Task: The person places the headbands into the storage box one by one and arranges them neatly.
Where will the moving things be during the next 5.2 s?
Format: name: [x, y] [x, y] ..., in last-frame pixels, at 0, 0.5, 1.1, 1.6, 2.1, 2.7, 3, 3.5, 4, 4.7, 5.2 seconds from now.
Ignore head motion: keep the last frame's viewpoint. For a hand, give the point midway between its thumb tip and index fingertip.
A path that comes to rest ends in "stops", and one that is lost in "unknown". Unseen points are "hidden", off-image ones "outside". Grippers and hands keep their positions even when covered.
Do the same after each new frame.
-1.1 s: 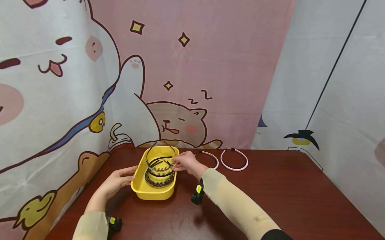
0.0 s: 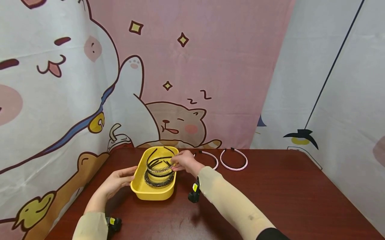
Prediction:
right hand: [176, 159] [175, 160] [175, 162] [179, 159] [184, 153] [203, 144] [215, 142] [235, 143] [249, 147] [252, 152] [252, 157]

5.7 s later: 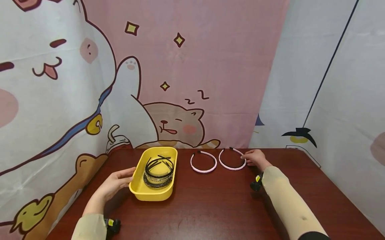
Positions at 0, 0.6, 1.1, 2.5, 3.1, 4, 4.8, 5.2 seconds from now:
pink headband: [232, 159] [232, 159] [233, 159] [236, 160] [237, 160] [238, 161] [239, 160] [241, 158]
right hand: [248, 157] [248, 159] [248, 160] [252, 160] [254, 162] [254, 161] [255, 159] [256, 157]

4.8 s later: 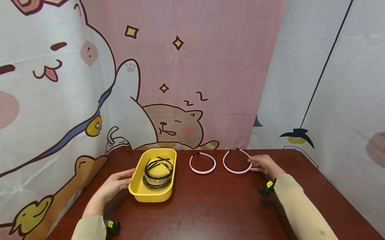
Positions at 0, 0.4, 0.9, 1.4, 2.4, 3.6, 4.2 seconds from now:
pink headband: [237, 161] [239, 158] [240, 157] [238, 156] [234, 157] [224, 156] [217, 156]
right hand: [253, 160] [255, 158] [256, 155] [254, 155] [251, 154] [240, 154] [234, 154]

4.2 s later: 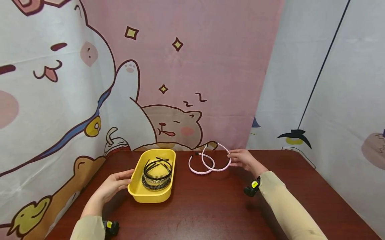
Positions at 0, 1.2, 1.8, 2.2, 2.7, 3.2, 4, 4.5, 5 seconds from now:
pink headband: [216, 157] [199, 156] [190, 156] [185, 153] [178, 151] [169, 154] [160, 157] [158, 159] [157, 162]
right hand: [232, 155] [215, 153] [205, 152] [201, 149] [194, 148] [185, 150] [177, 154] [173, 155] [172, 158]

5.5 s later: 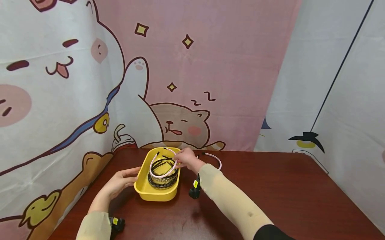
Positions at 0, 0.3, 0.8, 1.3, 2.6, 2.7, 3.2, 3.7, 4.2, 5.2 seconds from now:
right hand: [177, 159] [178, 159] [185, 156] [200, 150] [225, 161] [224, 161] [223, 163] [223, 164] [224, 165] [227, 163]

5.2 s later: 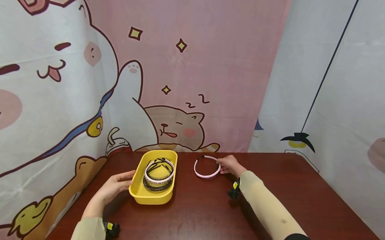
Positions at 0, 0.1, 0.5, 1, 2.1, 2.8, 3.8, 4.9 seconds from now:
pink headband: [207, 167] [207, 167] [206, 166] [206, 166] [208, 155] [210, 151] [206, 150] [193, 151]
right hand: [222, 164] [222, 164] [221, 164] [222, 164] [224, 156] [226, 153] [223, 153] [210, 153]

